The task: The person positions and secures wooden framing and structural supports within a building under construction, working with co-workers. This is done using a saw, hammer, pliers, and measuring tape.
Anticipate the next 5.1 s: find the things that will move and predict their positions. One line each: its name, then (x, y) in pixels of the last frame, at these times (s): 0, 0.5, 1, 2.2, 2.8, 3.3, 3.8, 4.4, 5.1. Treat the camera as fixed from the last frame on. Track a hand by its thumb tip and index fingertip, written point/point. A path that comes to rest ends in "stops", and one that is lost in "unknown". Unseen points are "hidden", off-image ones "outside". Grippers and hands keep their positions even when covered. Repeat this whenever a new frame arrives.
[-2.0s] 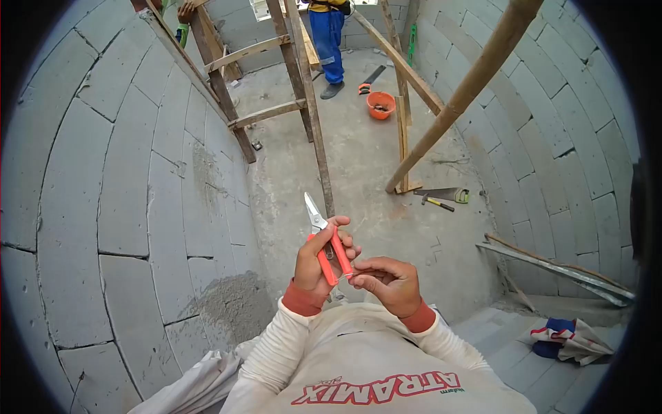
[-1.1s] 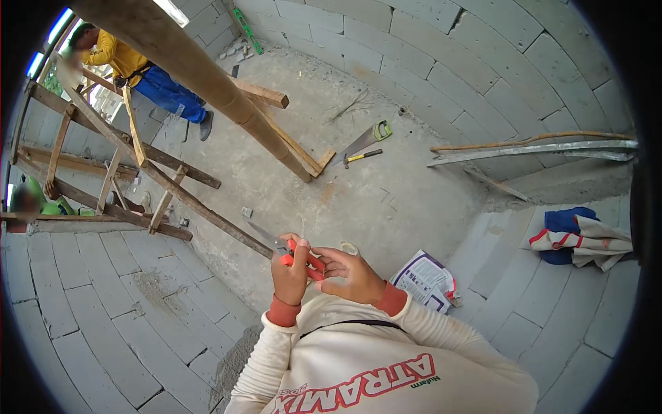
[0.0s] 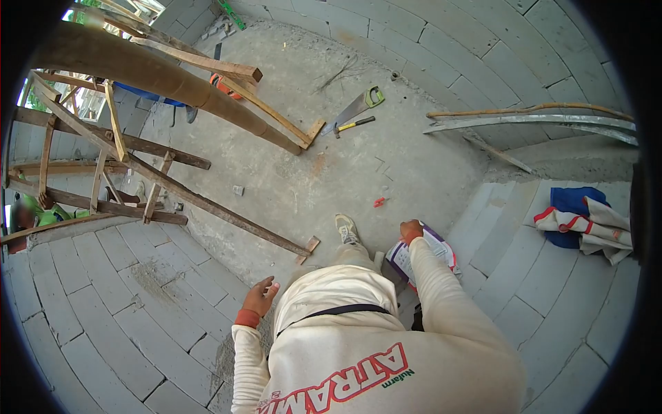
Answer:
wooden ladder: (78, 174) (78, 174) (78, 174) (78, 174) (78, 174) (78, 174) (78, 174) (78, 174) (70, 161)
left hand: (277, 285)/(272, 278) (268, 302)/(268, 297) (263, 335)/(267, 335) (235, 281)/(237, 280) (187, 284)/(191, 283) unknown
right hand: (403, 224)/(403, 227) (372, 254)/(370, 255) (343, 271)/(347, 270) (273, 173)/(274, 176) (238, 203)/(238, 205) unknown

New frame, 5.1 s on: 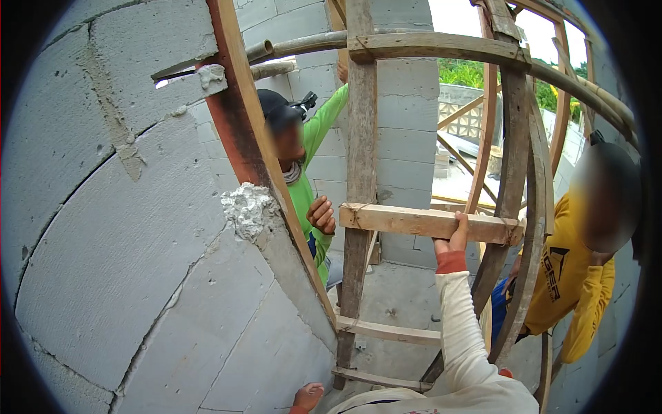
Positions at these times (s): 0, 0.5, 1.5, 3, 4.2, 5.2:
wooden ladder: (419, 259) (418, 272) (410, 330) (391, 381) outside outside
left hand: (321, 388)/(320, 386) (312, 371)/(313, 367) (390, 333)/(396, 292) outside/(364, 385) outside outside
right hand: (459, 213)/(455, 213) (466, 235)/(460, 232) (476, 325)/(462, 308) (555, 292)/(604, 238) (317, 403)/(335, 312) outside/(183, 357)

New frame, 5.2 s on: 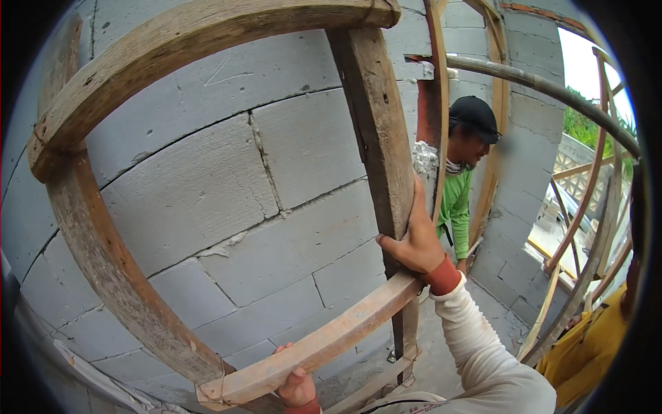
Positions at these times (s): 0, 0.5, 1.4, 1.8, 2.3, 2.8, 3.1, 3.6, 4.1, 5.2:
wooden ladder: (321, 347) (335, 334) (494, 231) (494, 231) (494, 231) (494, 231) hidden hidden hidden hidden
left hand: (298, 372)/(277, 347) (304, 357)/(290, 335) unknown

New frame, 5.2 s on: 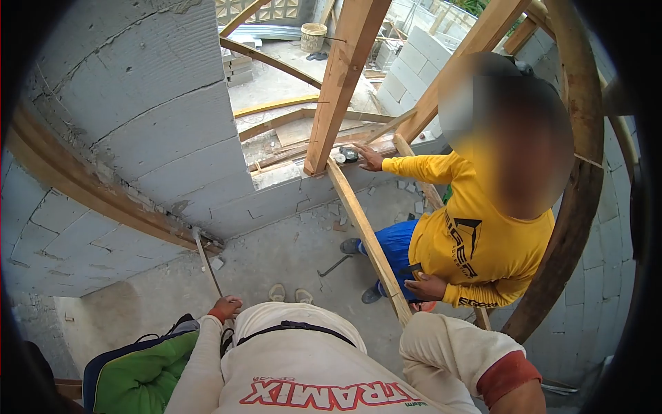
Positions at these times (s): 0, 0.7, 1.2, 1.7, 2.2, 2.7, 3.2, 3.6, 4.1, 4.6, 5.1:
left hand: (241, 303)/(241, 301) (240, 307)/(240, 307) (226, 299)/(227, 298) (213, 300)/(215, 298) (219, 300)/(220, 299) (233, 296)/(239, 305) (239, 304)/(240, 307) (234, 299)/(241, 306) (188, 331)/(188, 336) (142, 363)/(142, 389) (125, 379)/(135, 404)

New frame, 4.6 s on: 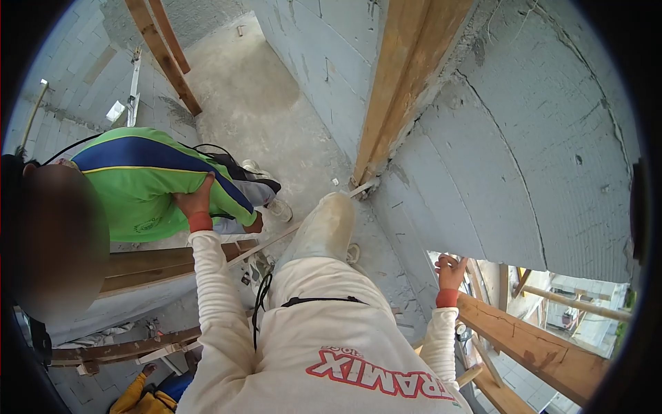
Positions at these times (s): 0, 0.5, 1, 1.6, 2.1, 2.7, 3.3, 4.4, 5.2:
left hand: (210, 174)/(179, 173) (185, 145)/(161, 156) (267, 236)/(255, 232) (264, 204)/(263, 205) (238, 149)/(240, 151) (212, 129)/(214, 132) (198, 91)/(198, 96) (188, 27)/(189, 29) (197, 11)/(198, 13)
right hand: (443, 258)/(461, 251) (444, 259)/(463, 250) (424, 275)/(435, 266) (392, 281)/(392, 281) (319, 152)/(323, 155) (284, 69)/(286, 70) (253, 45)/(254, 42) (215, 2)/(216, 2) outside

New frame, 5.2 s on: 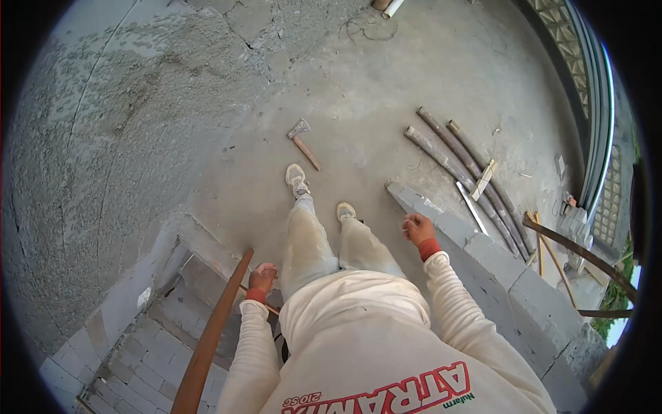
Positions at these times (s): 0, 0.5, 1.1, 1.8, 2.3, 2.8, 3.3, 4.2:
left hand: (273, 268)/(273, 264) (251, 108)/(251, 108) (440, 3)/(436, 4) (525, 30)/(523, 30) (567, 92)/(565, 92) (574, 118)/(573, 118) (596, 165)/(595, 164) (593, 230)/(592, 228)
right hand: (404, 224)/(402, 222) (394, 200)/(391, 202) (501, 95)/(499, 96) (525, 99)/(522, 100) (563, 167)/(561, 167) (575, 179)/(573, 179) (586, 208)/(583, 207) (582, 260)/(580, 260)

